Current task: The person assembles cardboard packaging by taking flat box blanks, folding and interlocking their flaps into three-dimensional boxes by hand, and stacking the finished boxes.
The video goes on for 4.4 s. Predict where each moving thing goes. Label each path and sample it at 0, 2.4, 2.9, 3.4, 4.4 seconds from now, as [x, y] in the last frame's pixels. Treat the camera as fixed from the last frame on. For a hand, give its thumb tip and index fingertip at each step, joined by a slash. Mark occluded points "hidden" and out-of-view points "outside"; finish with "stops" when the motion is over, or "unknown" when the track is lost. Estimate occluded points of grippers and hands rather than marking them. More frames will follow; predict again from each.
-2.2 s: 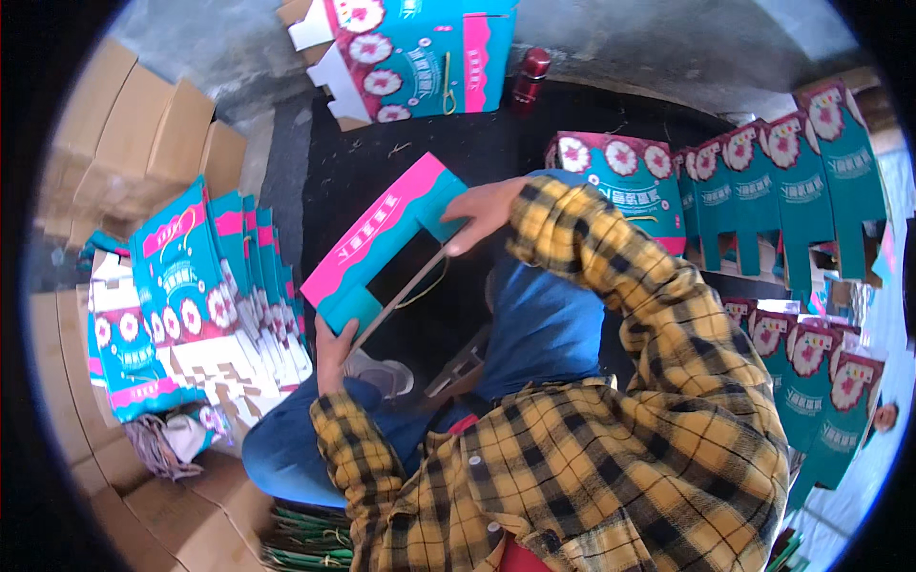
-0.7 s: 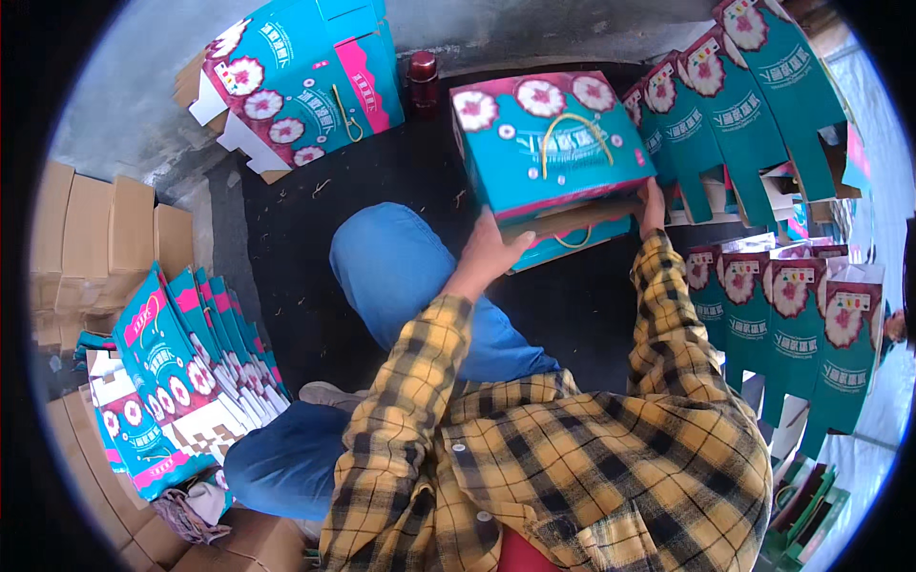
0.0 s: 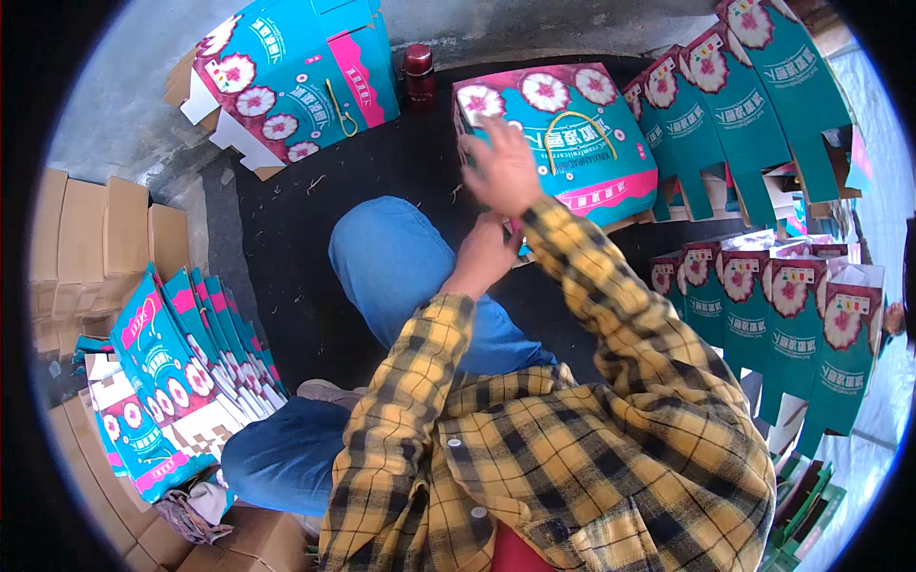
teal and pink cardboard gift box: [165, 365] [165, 365] [165, 365] [165, 365] [182, 377]

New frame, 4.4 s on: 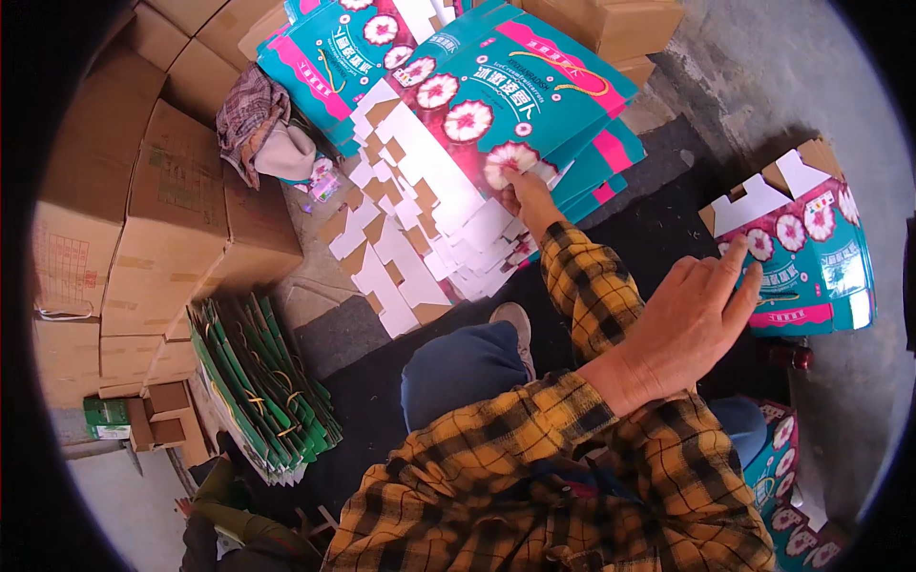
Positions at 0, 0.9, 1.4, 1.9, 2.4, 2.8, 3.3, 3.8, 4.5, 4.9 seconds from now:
teal and pink cardboard gift box: [479, 126] [808, 459] [749, 406] [759, 408] [744, 417] [742, 410] [749, 406] [750, 417] [723, 388] [712, 373]
left hand: [727, 306]/[747, 262] [639, 381]/[693, 366] [687, 365]/[700, 345] [621, 409]/[673, 386] [634, 410]/[684, 396] [624, 404]/[658, 399] [655, 410]/[681, 388] [640, 418]/[664, 399] [630, 368]/[635, 336] [627, 383]/[639, 352]
right hand: [501, 167]/[500, 179] [865, 375]/[855, 350] [738, 364]/[732, 338] [771, 344]/[767, 337] [765, 348]/[762, 337] [763, 350]/[762, 336] [762, 351]/[761, 335] [781, 379]/[778, 353] [715, 379]/[745, 345] [698, 375]/[713, 350]

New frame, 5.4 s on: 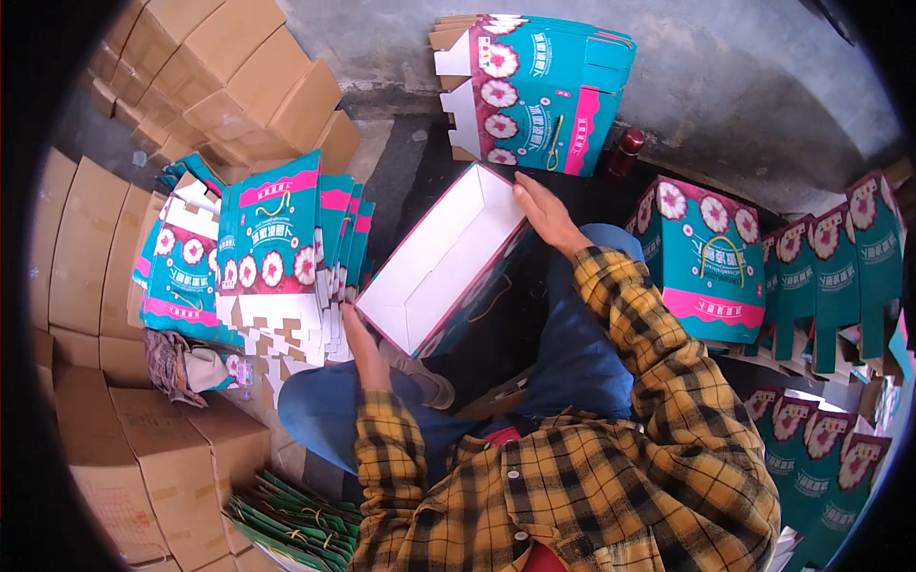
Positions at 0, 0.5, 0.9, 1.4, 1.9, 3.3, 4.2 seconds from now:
teal and pink cardboard gift box: [448, 260] [485, 301] [458, 227] [468, 259] [463, 275] [480, 279] [468, 280]
left hand: [355, 299]/[352, 289] [392, 319]/[402, 317] [348, 293]/[364, 274] [381, 313]/[388, 301] [401, 304]/[400, 304] [384, 307]/[390, 299] [406, 318]/[408, 317]
right hand: [517, 193]/[516, 174] [530, 222]/[524, 223] [567, 165]/[537, 174] [551, 179]/[534, 199] [510, 236]/[515, 232] [524, 236]/[519, 201] [530, 261]/[530, 234]

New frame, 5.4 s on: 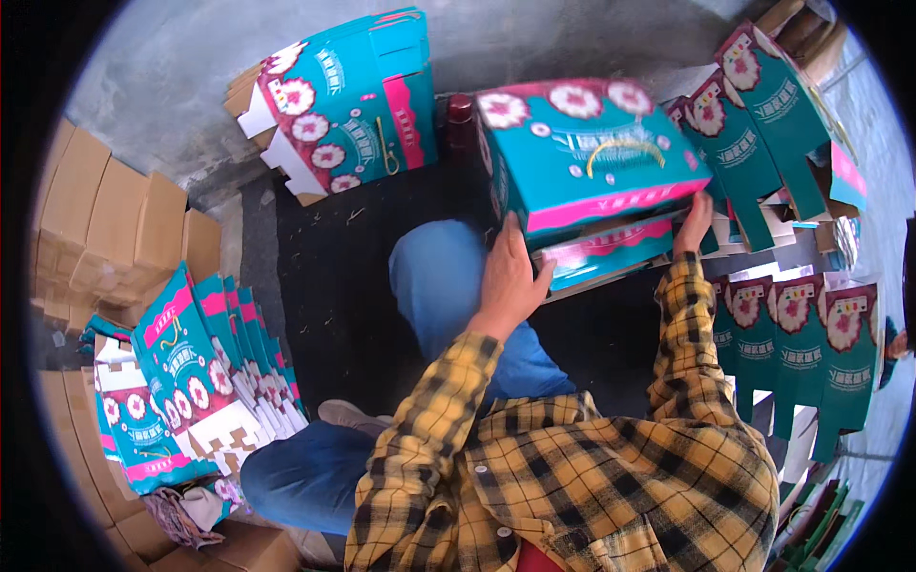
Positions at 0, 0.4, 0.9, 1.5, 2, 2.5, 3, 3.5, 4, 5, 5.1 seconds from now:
teal and pink cardboard gift box: [590, 160] [611, 171] [602, 176] [609, 168] stops
left hand: [556, 257]/[513, 208] [568, 259]/[531, 211] [550, 253]/[525, 217] [498, 359]/[503, 328] [486, 361]/[494, 334] [485, 369]/[496, 344] [486, 371]/[493, 345] [482, 368]/[491, 343] [496, 366]/[496, 332] [375, 384]/[355, 351] [358, 374]/[338, 340]
right hand: [705, 191]/[698, 184] [696, 214]/[697, 205] [684, 249]/[695, 235] [534, 370]/[526, 349] [519, 320]/[513, 309] [508, 217]/[501, 221] [530, 209]/[524, 219] [445, 209]/[439, 209] [581, 465]/[534, 488] outside outside

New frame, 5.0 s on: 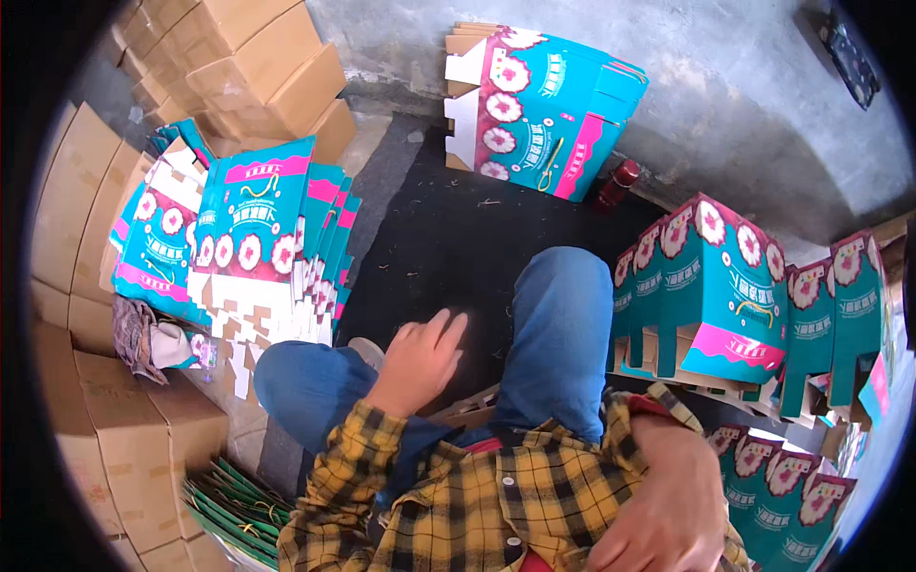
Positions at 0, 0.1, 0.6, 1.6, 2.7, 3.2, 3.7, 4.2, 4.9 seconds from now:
teal and pink cardboard gift box: [249, 239] [249, 239] [249, 239] [255, 232] [449, 272] [484, 250] [475, 264] stops
left hand: [460, 353]/[467, 315] [452, 336]/[459, 297] [420, 310]/[413, 287] [350, 272]/[330, 240] [432, 263]/[423, 233] [415, 300]/[419, 257] [437, 340]/[439, 290] [442, 349]/[444, 302] [443, 359]/[426, 318]
right hand: outside outside [478, 220]/[458, 231] [304, 196]/[301, 197] [456, 224]/[465, 205] [533, 186]/[542, 174] [518, 175]/[525, 157] [505, 149]/[518, 149] [482, 201]/[491, 180]

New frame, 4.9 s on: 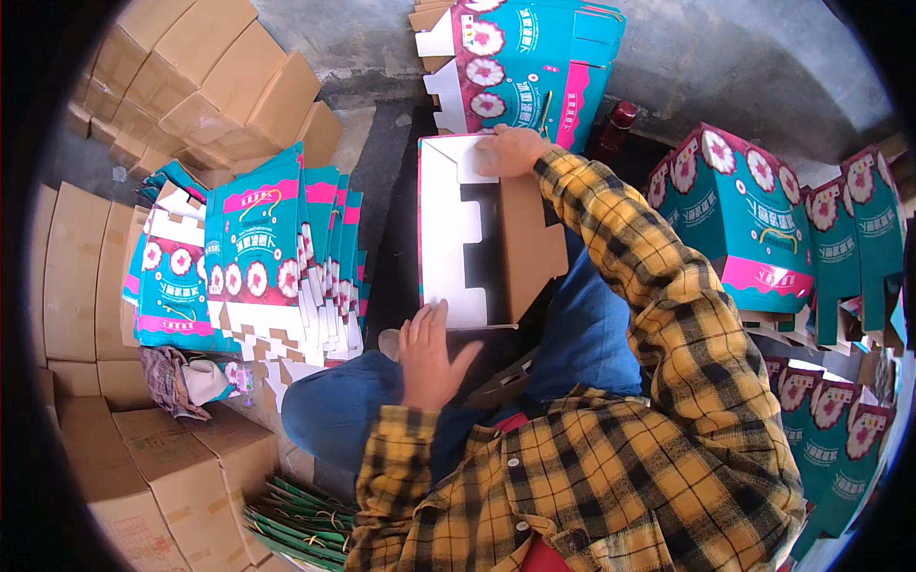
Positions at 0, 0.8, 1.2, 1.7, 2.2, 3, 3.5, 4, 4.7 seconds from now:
teal and pink cardboard gift box: [484, 233] [458, 246] [443, 246] [449, 252] [448, 246] [443, 218] [464, 241] [458, 249] [461, 255]
left hand: [471, 338]/[446, 299] [442, 333]/[433, 310] [434, 303]/[408, 281] [453, 305]/[431, 283] [340, 290]/[353, 281] [359, 286]/[374, 270] [372, 300]/[385, 291] [380, 284]/[389, 277] [413, 278]/[404, 277]
right hand: [480, 170]/[485, 146] [512, 186]/[539, 193] [506, 225]/[500, 193] [501, 254]/[486, 229] [538, 144]/[527, 157] [549, 140]/[529, 154] [534, 160]/[520, 174] [521, 171]/[516, 180] [522, 205]/[519, 202]

